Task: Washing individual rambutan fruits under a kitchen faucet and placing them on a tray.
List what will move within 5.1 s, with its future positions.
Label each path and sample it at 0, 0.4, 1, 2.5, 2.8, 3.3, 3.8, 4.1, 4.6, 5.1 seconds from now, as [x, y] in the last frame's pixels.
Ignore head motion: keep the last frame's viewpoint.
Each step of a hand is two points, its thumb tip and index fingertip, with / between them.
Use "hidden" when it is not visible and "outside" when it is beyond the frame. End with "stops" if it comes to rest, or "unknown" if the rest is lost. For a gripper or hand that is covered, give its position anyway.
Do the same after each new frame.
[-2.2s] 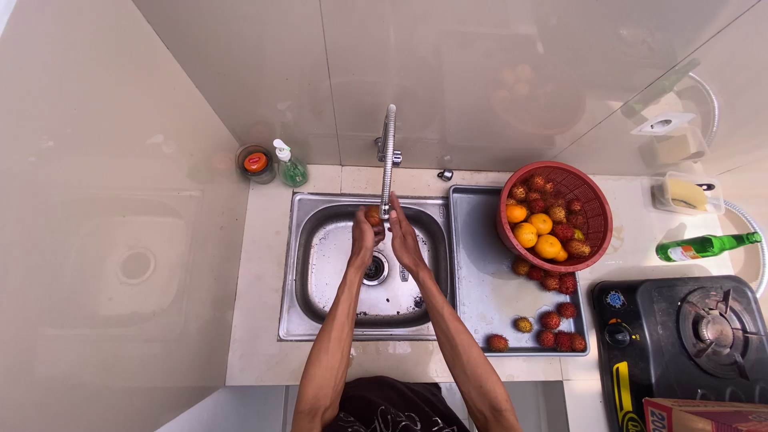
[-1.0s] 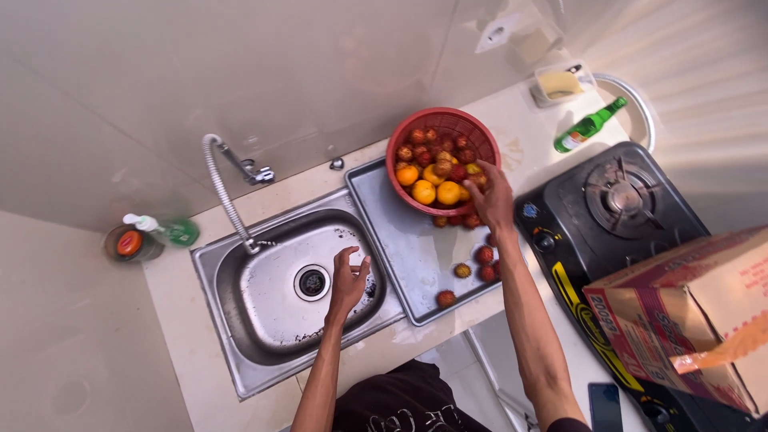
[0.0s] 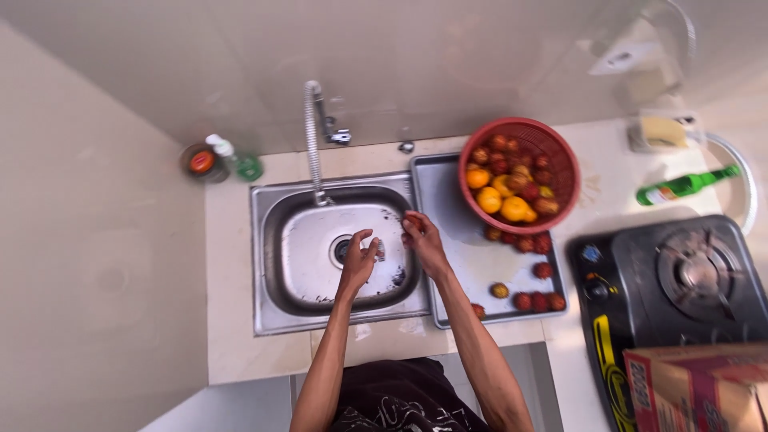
red rambutan: [412, 224] [330, 201] [321, 197] [325, 204] [338, 207] [339, 206] [340, 205] [342, 203] [339, 199] [327, 208]
left hand: [375, 240]/[371, 232] [326, 214]/[322, 201] [324, 218]/[321, 200] [323, 221]/[325, 201] [328, 222]/[339, 211] [336, 195]/[339, 191] [330, 175]/[344, 191] [350, 193]/[351, 180] [335, 189]/[339, 183] [324, 189]/[336, 198]
right hand: [404, 221]/[406, 212] [336, 184]/[323, 183] [318, 186]/[315, 185] [329, 182]/[318, 189] [339, 185]/[334, 193] [346, 200]/[343, 195] [351, 218]/[361, 178] [353, 208]/[358, 177] [351, 197]/[351, 178] [343, 195]/[343, 178]

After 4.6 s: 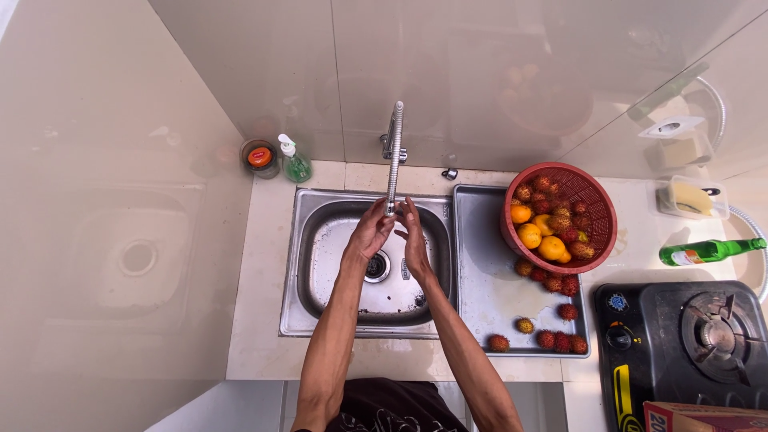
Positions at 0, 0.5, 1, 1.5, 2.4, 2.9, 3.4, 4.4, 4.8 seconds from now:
red rambutan: [391, 214] [379, 220] [385, 229] [422, 229] hidden hidden hidden hidden hidden
small yellow rambutan: [524, 325] [524, 325] [524, 325] [524, 325] [524, 325] [438, 238] [378, 216] [393, 219] [402, 209]
left hand: [386, 203]/[390, 198] [375, 201]/[386, 212] [376, 222]/[381, 215] [374, 248]/[373, 228] [439, 267]/[443, 253] [427, 239]/[426, 228] [373, 200]/[383, 210] [393, 207]/[399, 205] [408, 211]/[406, 197]
right hand: [411, 213]/[407, 195] [398, 210]/[397, 194] [392, 226]/[387, 217] [412, 231]/[425, 218] [514, 334]/[528, 319] [434, 249]/[441, 229] [407, 219]/[412, 198] [401, 211]/[392, 203] [397, 203]/[385, 200]

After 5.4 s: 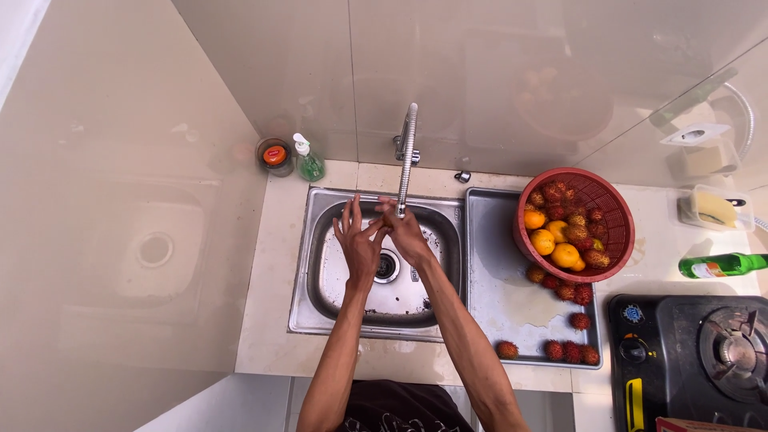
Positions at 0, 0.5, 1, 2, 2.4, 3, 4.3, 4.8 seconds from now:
small yellow rambutan: hidden hidden hidden [398, 218] [398, 218] [426, 236] hidden hidden
red rambutan: [590, 355] [590, 355] [590, 355] [590, 355] [590, 355] [590, 355] [574, 351] [461, 241]
left hand: [388, 227]/[388, 219] [392, 239]/[378, 211] [401, 244]/[382, 209] [408, 249]/[374, 208] [408, 250]/[373, 208] [402, 260]/[373, 219] [448, 274]/[424, 232] [401, 246]/[394, 220]
right hand: [384, 205]/[379, 198] [387, 202]/[390, 207] [393, 199]/[384, 206] [401, 203]/[393, 212] [394, 205]/[385, 207] [417, 235]/[416, 226] [557, 348]/[571, 345] [460, 240]/[458, 225]

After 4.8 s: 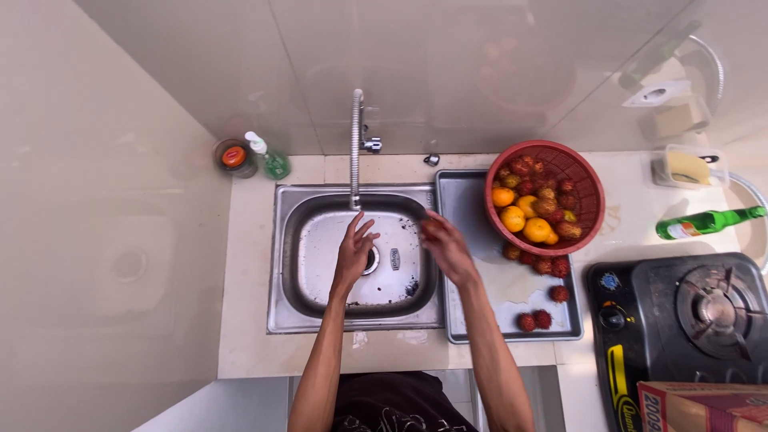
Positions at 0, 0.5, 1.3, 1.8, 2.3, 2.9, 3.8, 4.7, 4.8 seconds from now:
red rambutan: [428, 227] [345, 201] [366, 198] [357, 204] [348, 210] [351, 210] [351, 206] [359, 215] [356, 212]
left hand: [370, 238]/[361, 212] [337, 192]/[346, 185] [367, 195]/[370, 187] [358, 202]/[364, 199] [344, 204]/[360, 216] [343, 186]/[362, 209] [350, 201]/[363, 220] [358, 196]/[372, 209] [357, 193]/[374, 207]
right hand: [428, 226]/[426, 211] [355, 205]/[353, 192] [371, 219]/[389, 186] [353, 211]/[349, 191] [353, 197]/[342, 200] [360, 211]/[349, 209] [366, 198]/[346, 200] [358, 228]/[360, 206] [356, 221]/[360, 207]

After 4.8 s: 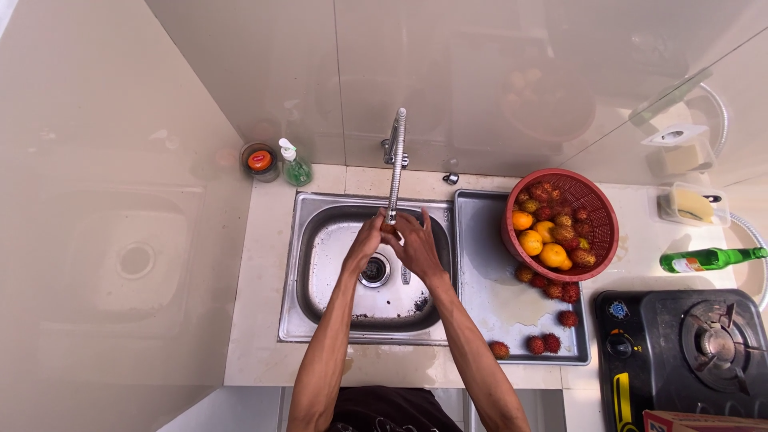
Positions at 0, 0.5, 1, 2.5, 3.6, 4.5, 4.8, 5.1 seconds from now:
red rambutan: [388, 227] [385, 234] [396, 220] [419, 250] [440, 237] hidden hidden hidden
orange-red rambutan: [498, 349] [498, 349] [498, 349] [498, 349] [498, 349] [487, 322] [484, 315] [410, 237]
left hand: [383, 207]/[398, 222] [399, 242]/[387, 226] [385, 222]/[384, 210] [368, 233]/[357, 232] [375, 243]/[361, 238] [493, 362]/[500, 351] [485, 310]/[486, 305] [401, 237]/[400, 227]
right hand: [381, 235]/[385, 221] [389, 247]/[389, 229] [387, 230]/[391, 207] [411, 252]/[423, 244] [431, 244]/[446, 236] [533, 348]/[536, 341] [493, 331]/[496, 322] [449, 269]/[445, 257]

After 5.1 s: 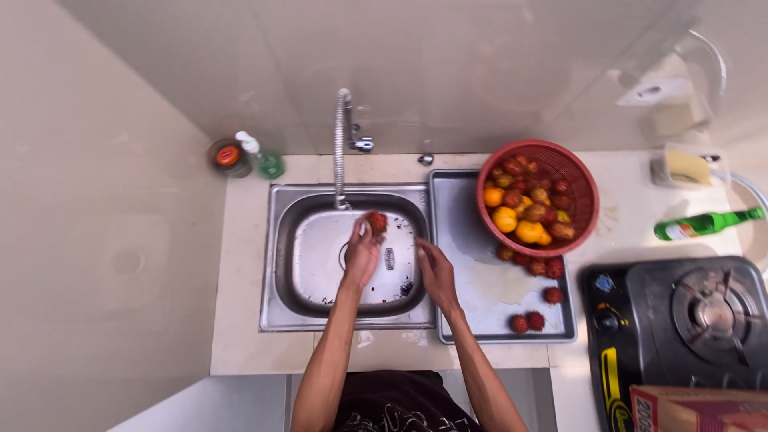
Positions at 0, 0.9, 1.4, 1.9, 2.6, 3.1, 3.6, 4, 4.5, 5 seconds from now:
orange-red rambutan: [377, 222] [342, 203] [346, 204] [353, 205] [357, 208] [356, 205] [346, 202] [348, 207] [348, 209] [355, 210]
left hand: [370, 222]/[371, 213] [348, 220]/[354, 219] [344, 223]/[355, 223] [337, 222]/[354, 222] [343, 224]/[362, 228] [338, 224]/[359, 226] [334, 226]/[355, 228] stops
right hand: [421, 252]/[417, 240] [329, 198]/[329, 207] [341, 187]/[340, 196] [353, 190]/[343, 193] [359, 179]/[346, 199] [354, 188]/[344, 187] [349, 194]/[339, 190] [341, 195]/[342, 193] [341, 195]/[339, 199] [354, 194]/[345, 197]

